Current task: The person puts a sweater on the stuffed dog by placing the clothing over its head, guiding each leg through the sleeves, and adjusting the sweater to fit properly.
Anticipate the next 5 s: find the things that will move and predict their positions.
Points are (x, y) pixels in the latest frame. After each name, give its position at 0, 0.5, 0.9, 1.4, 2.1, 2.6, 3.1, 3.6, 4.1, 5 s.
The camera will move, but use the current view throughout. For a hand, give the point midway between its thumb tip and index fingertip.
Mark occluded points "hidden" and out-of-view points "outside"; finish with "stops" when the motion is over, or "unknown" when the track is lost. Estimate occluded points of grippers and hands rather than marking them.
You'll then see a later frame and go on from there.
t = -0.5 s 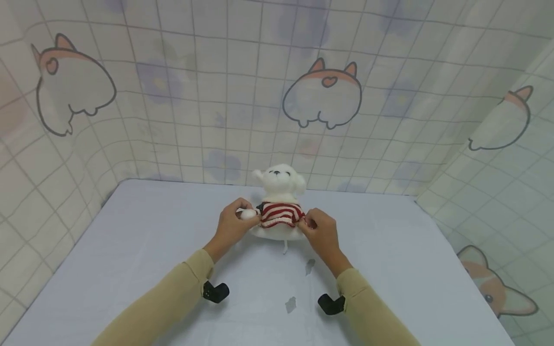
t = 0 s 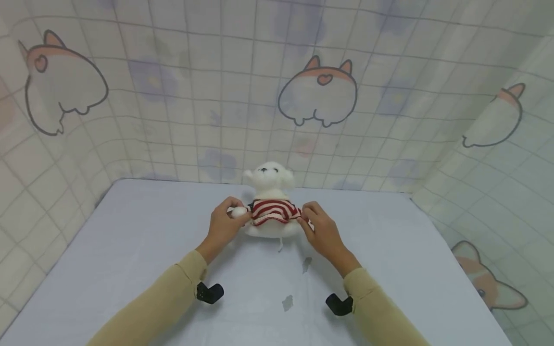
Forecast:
white stuffed dog: (272, 199) (269, 199) (273, 199) (271, 201) (274, 200) (275, 201) (276, 202) (271, 205) (272, 212) (269, 194)
red and white striped sweater: (273, 211) (272, 212) (275, 211) (274, 215) (274, 213) (275, 216) (276, 219) (271, 225) (272, 237) (271, 216)
left hand: (248, 210) (252, 215) (259, 214) (254, 217) (252, 211) (254, 213) (253, 216) (250, 211) (261, 217) (260, 195)
right hand: (300, 220) (291, 211) (289, 211) (292, 212) (290, 214) (293, 215) (294, 216) (289, 219) (283, 222) (279, 201)

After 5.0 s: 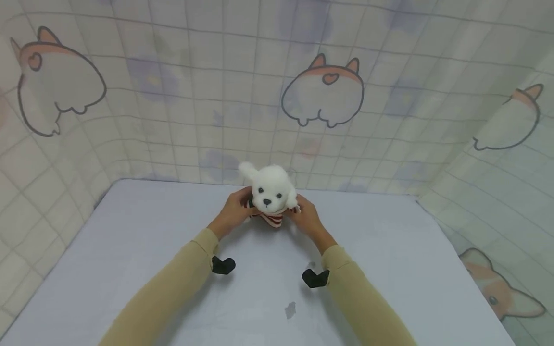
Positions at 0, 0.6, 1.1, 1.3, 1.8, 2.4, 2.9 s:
white stuffed dog: (272, 196) (270, 202) (271, 213) (271, 213) (270, 213) (272, 198) (271, 211)
red and white striped sweater: (274, 219) (275, 226) (271, 194) (271, 194) (271, 192) (273, 219) (276, 236)
left hand: (262, 197) (254, 203) (253, 214) (252, 214) (253, 213) (259, 207) (252, 215)
right hand: (282, 203) (290, 208) (290, 218) (290, 218) (289, 214) (284, 209) (291, 221)

